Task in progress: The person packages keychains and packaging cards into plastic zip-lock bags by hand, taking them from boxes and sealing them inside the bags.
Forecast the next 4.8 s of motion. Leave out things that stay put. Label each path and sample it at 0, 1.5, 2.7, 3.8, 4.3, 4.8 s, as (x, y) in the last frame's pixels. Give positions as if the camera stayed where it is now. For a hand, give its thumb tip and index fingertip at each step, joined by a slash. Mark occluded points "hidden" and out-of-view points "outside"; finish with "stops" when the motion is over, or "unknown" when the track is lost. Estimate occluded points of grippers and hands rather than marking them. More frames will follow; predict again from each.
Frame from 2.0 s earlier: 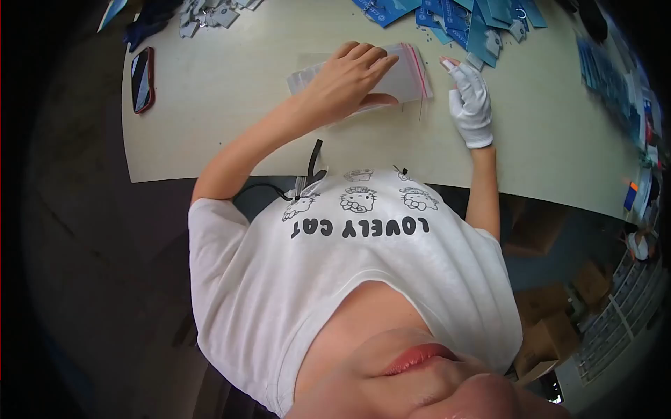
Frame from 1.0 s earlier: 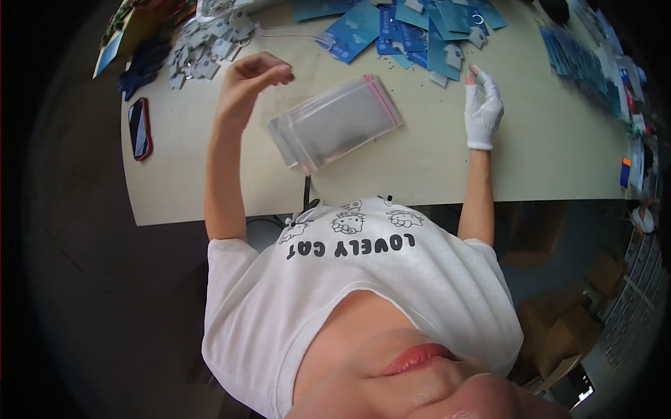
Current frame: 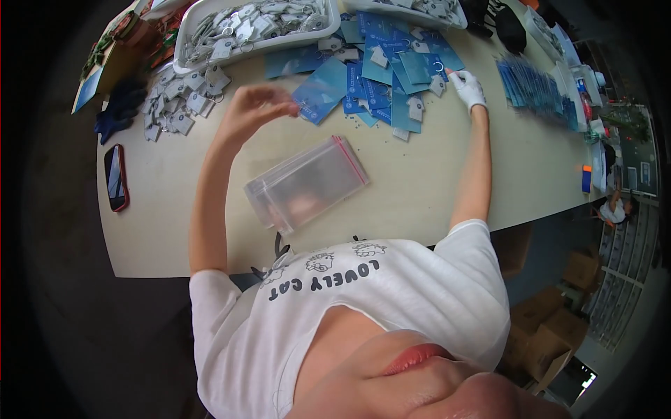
blue card with shirt keychain: (424, 68) (405, 91) (380, 107) (357, 128) (411, 99) (365, 142)
clear plastic bag: (275, 126) (333, 142) (309, 173) (336, 141) (319, 157) (319, 173)
left hand: (294, 107)/(292, 106) (339, 110)/(332, 107) (322, 153)/(312, 154) (349, 115)/(339, 109) (327, 130)/(325, 123) (337, 153)/(327, 144)
right hand: (448, 72)/(456, 75) (419, 84)/(422, 76) (423, 98)/(415, 92) (368, 130)/(366, 117) (428, 124)/(432, 112) (410, 126)/(408, 101)

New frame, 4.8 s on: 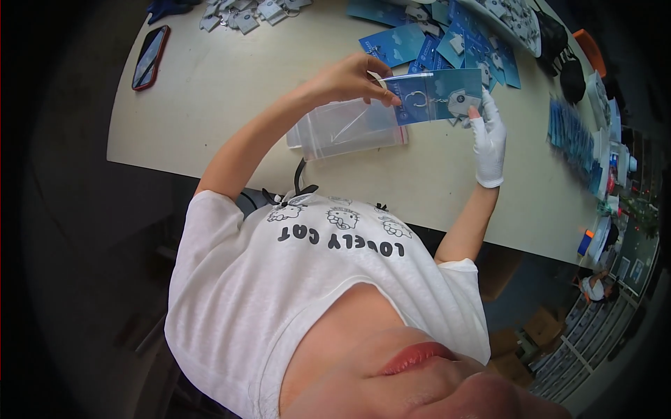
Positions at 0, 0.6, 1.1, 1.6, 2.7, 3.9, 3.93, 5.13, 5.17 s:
blue card with shirt keychain: (434, 96) (365, 115) (273, 70) (243, 72) (243, 72) (243, 72) (243, 72) hidden hidden
clear plastic bag: (372, 110) (368, 115) (278, 67) (247, 69) (247, 69) (247, 69) (247, 69) hidden hidden
blue card with shirt keychain: hidden (481, 63) (481, 63) (476, 67) (462, 91) (371, 126) (369, 126) (238, 65) (238, 65)
clear plastic bag: hidden hidden hidden hidden (339, 111) (361, 124) (359, 125) (243, 63) (243, 63)
left hand: (396, 100)/(387, 90) (396, 120)/(382, 105) (273, 64)/(277, 46) (401, 76)/(390, 55) (353, 94)/(355, 86) (364, 131)/(360, 119) (363, 131)/(359, 119) (384, 68)/(386, 45) (410, 77)/(411, 56)
right hand: (472, 105)/(477, 85) (419, 126)/(421, 111) (415, 87)/(421, 71) (467, 76)/(488, 82) (485, 115)/(486, 107) (422, 120)/(397, 120) (420, 120)/(399, 118) (456, 114)/(470, 105) (457, 118)/(468, 107)

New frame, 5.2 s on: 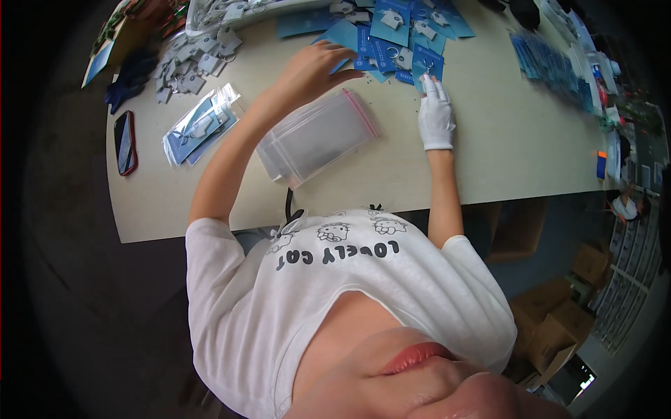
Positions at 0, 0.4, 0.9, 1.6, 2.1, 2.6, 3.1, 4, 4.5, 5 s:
blue card with shirt keychain: (428, 68) (442, 90) (403, 75) (400, 90) (382, 68) (382, 101) (358, 110) (342, 130) (221, 122) (213, 128)
clear plastic bag: hidden hidden hidden (309, 140) (303, 136) (313, 143) (330, 134) (337, 134) (224, 118) (216, 124)
blue card with shirt keychain: hidden hidden hidden hidden hidden (404, 55) (404, 55) (404, 55) (411, 56) (440, 78)
left hand: (355, 73)/(350, 52) (444, 72)/(435, 54) (404, 70)/(385, 43) (321, 124)/(318, 108) (315, 112)/(314, 111) (324, 109)/(323, 110) (340, 130)/(335, 120) (357, 131)/(345, 122) (229, 117)/(218, 83) (342, 130)/(331, 108)
right hand: (424, 93)/(430, 77) (453, 119)/(451, 97) (425, 100)/(420, 93) (433, 106)/(430, 104) (429, 72)/(425, 70) (420, 84)/(420, 74) (389, 99)/(395, 86) (393, 114)/(385, 110) (419, 65)/(448, 49) (470, 80)/(463, 78)

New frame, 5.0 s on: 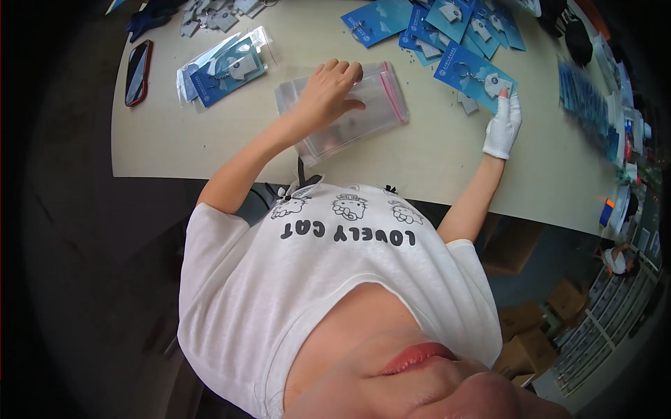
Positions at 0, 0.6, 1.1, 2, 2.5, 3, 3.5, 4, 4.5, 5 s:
blue card with shirt keychain: (475, 78) (473, 71) (417, 79) (335, 99) (221, 67) stops
clear plastic bag: (341, 105) (335, 104) (340, 113) (339, 99) (225, 63) stops
blue card with shirt keychain: (471, 67) (471, 67) (471, 67) (471, 67) (465, 66) (475, 72) (422, 102) (392, 106) (425, 96) (436, 88)
left hand: (362, 101)/(356, 77) (341, 77)/(339, 68) (359, 88)/(354, 78) (338, 85)/(337, 67) (448, 88)/(440, 62) (447, 74)/(441, 65) (399, 72)/(410, 72) (391, 107)/(382, 86) (361, 115)/(344, 91) (338, 112)/(335, 93)
right hand: (504, 89)/(498, 84) (501, 94)/(498, 88) (458, 69)/(456, 71) (442, 88)/(454, 81) (461, 105)/(478, 92) (483, 99)/(485, 87) (446, 86)/(462, 65) (432, 105)/(418, 119) (451, 117)/(449, 114) (462, 114)/(458, 110)

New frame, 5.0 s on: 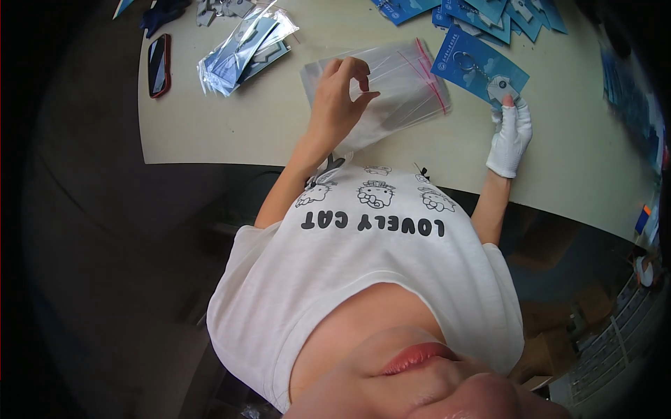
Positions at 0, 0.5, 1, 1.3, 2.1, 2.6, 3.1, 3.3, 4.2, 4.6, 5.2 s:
blue card with shirt keychain: (479, 67) (470, 70) (479, 59) (456, 80) (311, 74) (238, 83) stops
clear plastic bag: (377, 105) (384, 110) (378, 97) (375, 110) (319, 69) (241, 77) stops
blue card with shirt keychain: outside outside outside outside outside (518, 21) (498, 98) (520, 89) (481, 82) (441, 102) (383, 103)
clear plastic bag: hidden hidden hidden hidden hidden (382, 101) (382, 107) (383, 114) (383, 115) (391, 118) (385, 102)
left hand: (373, 93)/(368, 71) (380, 91)/(379, 76) (387, 79)/(383, 72) (399, 80)/(396, 72) (338, 55)/(341, 28) (391, 101)/(362, 79) (394, 101)/(389, 88) (394, 97)/(393, 93) (402, 94)/(399, 91) (422, 104)/(418, 91) (409, 105)/(405, 75)
right hand: (508, 97)/(504, 93) (497, 90)/(495, 86) (510, 81)/(508, 71) (498, 85)/(499, 71) (486, 37)/(491, 32) (525, 26)/(534, 28) (514, 114)/(532, 94) (535, 116)/(552, 104) (526, 86)/(533, 65) (474, 88)/(477, 54) (436, 103)/(437, 88)

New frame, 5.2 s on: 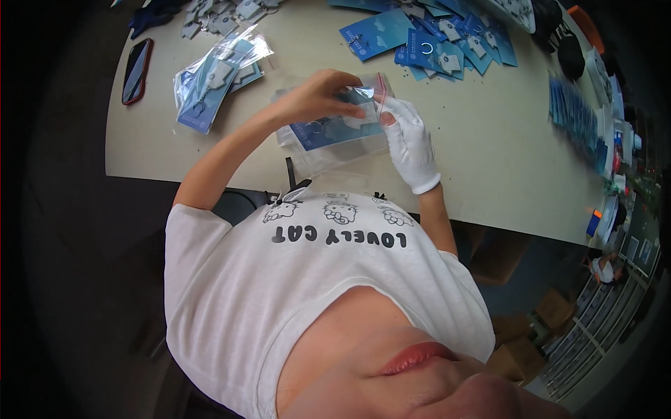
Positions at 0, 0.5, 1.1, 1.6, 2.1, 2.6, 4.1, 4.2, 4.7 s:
blue card with shirt keychain: (335, 118) (220, 89) (220, 89) (220, 89) (220, 89) (220, 89) (220, 89) hidden hidden
clear plastic bag: (338, 118) (224, 82) (224, 82) (224, 82) (224, 82) (224, 82) (224, 82) hidden hidden
blue card with shirt keychain: (435, 54) (433, 57) (458, 85) (455, 68) (419, 104) (428, 100) (312, 124) (250, 111) (224, 110)
clear plastic bag: hidden (348, 118) (340, 120) (335, 124) (337, 129) (341, 124) (322, 123) (258, 107) (229, 104)
left hand: (359, 119)/(356, 93) (328, 91)/(313, 66) (352, 120)/(333, 96) (359, 107)/(352, 104) (369, 102)/(361, 98) (375, 110)/(370, 108) (340, 103)/(342, 83) (283, 86)/(288, 64) (360, 124)/(351, 100)
right hand: (384, 114)/(385, 101) (444, 66)/(465, 62) (476, 101)/(474, 95) (480, 87)/(477, 78) (452, 93)/(447, 87) (461, 93)/(455, 88) (407, 90)/(426, 75) (429, 73)/(467, 60) (421, 58)/(451, 60)

